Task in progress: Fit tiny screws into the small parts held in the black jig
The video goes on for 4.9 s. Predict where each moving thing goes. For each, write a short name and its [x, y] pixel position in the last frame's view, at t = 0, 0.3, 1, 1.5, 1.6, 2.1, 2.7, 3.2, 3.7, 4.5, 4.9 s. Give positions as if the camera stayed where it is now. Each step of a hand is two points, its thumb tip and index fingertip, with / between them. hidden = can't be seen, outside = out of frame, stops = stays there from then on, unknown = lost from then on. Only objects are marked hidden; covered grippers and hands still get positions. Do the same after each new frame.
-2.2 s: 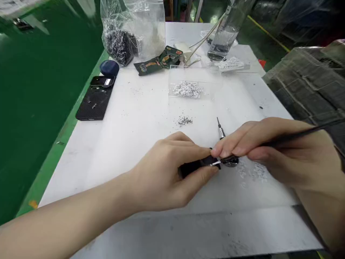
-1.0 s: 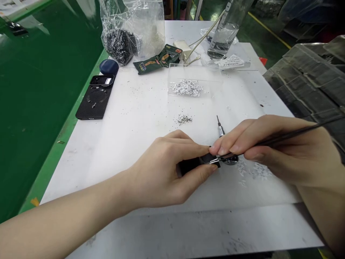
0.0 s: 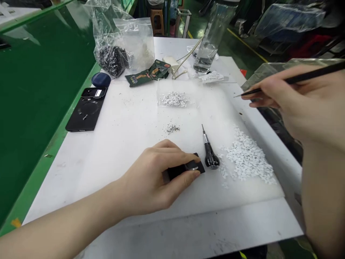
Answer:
black jig block: [187, 166] [187, 164] [183, 166] [183, 169] [183, 169] [184, 169] [184, 169] [184, 169] [184, 168] [184, 169] [183, 173]
black tweezers: [252, 87] [255, 72] [264, 65] [262, 137] [256, 143] [244, 148] [242, 147] [242, 147] [242, 147] [244, 155] [261, 120]
left hand: [196, 175]/[205, 165] [195, 172]/[208, 163] [196, 173]/[206, 170] [197, 175]/[206, 175] [196, 175]/[202, 177] [196, 176]/[203, 175] [198, 175]/[201, 175] [198, 176]/[202, 174] [198, 175]/[198, 180] [200, 175]/[196, 183] [197, 177]/[203, 180]

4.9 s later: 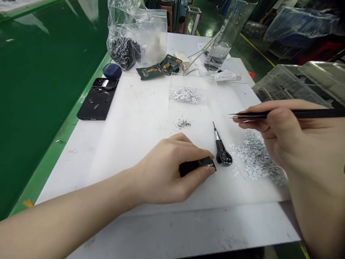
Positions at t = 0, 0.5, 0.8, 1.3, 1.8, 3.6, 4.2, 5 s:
black jig block: [197, 166] [203, 184] [203, 184] [204, 184] [202, 178] [197, 163] stops
black tweezers: [288, 114] [225, 110] [222, 111] [220, 111] [263, 122] [267, 158] [267, 155] [268, 155]
left hand: [213, 170]/[218, 174] [219, 194]/[227, 186] [220, 194]/[225, 187] [219, 196]/[227, 188] [217, 185]/[225, 177] [213, 170]/[207, 177] [212, 170]/[205, 178] [214, 170]/[214, 169]
right hand: [261, 111]/[252, 111] [197, 119]/[195, 121] [195, 122]/[193, 122] [194, 122]/[192, 122] [236, 118]/[230, 124] [232, 169]/[228, 161] [233, 165]/[230, 160] [233, 165]/[228, 160]

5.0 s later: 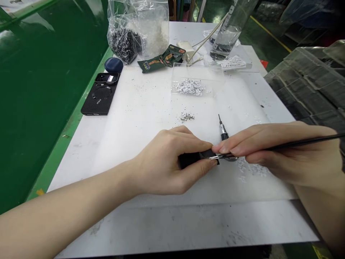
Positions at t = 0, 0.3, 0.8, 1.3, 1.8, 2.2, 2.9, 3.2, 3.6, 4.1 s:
black jig block: [198, 157] [198, 158] [198, 157] [199, 157] [198, 157] [198, 157] [204, 172] [203, 172] [201, 171] [201, 158]
black tweezers: [279, 147] [278, 147] [279, 146] [278, 144] [279, 142] [282, 137] [238, 103] [236, 109] [265, 103] [285, 138]
left hand: [216, 163]/[217, 163] [216, 164]/[215, 164] [216, 164]/[212, 168] [216, 164]/[211, 168] [216, 163]/[210, 172] [215, 165]/[219, 165] [221, 181]/[228, 173] [221, 178]/[225, 177] [219, 178]/[224, 172] [217, 166]/[212, 171]
right hand: [238, 159]/[232, 153] [238, 160]/[231, 154] [237, 158]/[232, 154] [237, 157]/[233, 152] [236, 157]/[234, 156] [236, 155]/[236, 153] [206, 110]/[203, 113] [203, 115]/[200, 116] [218, 109]/[213, 113] [240, 154]/[237, 151]

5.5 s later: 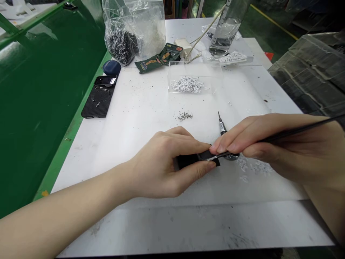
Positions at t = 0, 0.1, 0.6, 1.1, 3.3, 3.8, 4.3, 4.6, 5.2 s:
left hand: [216, 167]/[206, 174] [216, 167]/[206, 175] [216, 167]/[209, 172] [217, 168]/[209, 173] [215, 167]/[218, 173] [214, 167]/[216, 176] [212, 168]/[221, 165] [213, 167]/[210, 174] [214, 168]/[205, 176]

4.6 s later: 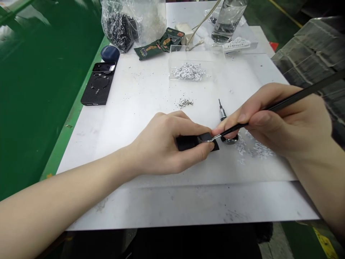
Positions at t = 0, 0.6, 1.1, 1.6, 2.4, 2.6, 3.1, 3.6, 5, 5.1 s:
black jig block: [197, 140] [197, 141] [197, 141] [197, 141] [196, 142] [197, 141] [197, 143] [198, 151] [198, 151] [196, 147]
black tweezers: [278, 106] [274, 113] [273, 113] [273, 113] [274, 117] [277, 116] [296, 65] [239, 92] [253, 85] [260, 80]
left hand: [212, 147]/[208, 155] [213, 147]/[204, 157] [213, 148]/[202, 157] [214, 147]/[201, 157] [214, 149]/[205, 157] [214, 149]/[210, 154] [213, 149]/[219, 144] [210, 154]/[213, 160] [209, 153]/[214, 157] [208, 150]/[215, 148]
right hand: [248, 119]/[240, 119] [240, 128]/[238, 122] [241, 129]/[237, 122] [240, 127]/[237, 123] [235, 134]/[240, 129] [235, 133]/[238, 129] [247, 76]/[244, 76] [203, 100]/[203, 95] [214, 92]/[211, 95] [226, 89]/[222, 91]

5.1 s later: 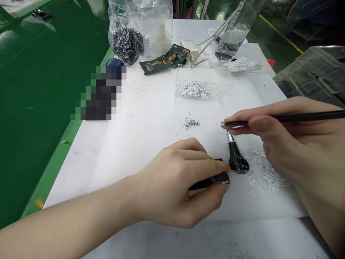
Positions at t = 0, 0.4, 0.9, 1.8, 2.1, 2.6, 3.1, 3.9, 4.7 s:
black jig block: [209, 181] [208, 171] [208, 171] [208, 171] [208, 170] [213, 172] [213, 172] [211, 171] [218, 174]
black tweezers: [283, 119] [306, 159] [305, 170] [305, 174] [322, 145] [265, 156] stops
small screwdriver with black bulb handle: [234, 152] [234, 152] [234, 152] [234, 152] [234, 152] [234, 152] [244, 153] [273, 156] [264, 151]
left hand: [224, 189]/[231, 184] [222, 179]/[216, 189] [222, 177]/[216, 186] [224, 179]/[226, 176] [225, 180]/[230, 173] [226, 180]/[236, 169] [228, 183]/[236, 173] [226, 182]/[233, 185] [228, 182]/[239, 185]
right hand: [243, 122]/[238, 123] [255, 174]/[262, 170] [250, 178]/[252, 176] [256, 182]/[256, 181] [269, 147]/[268, 147] [240, 135]/[231, 121] unknown

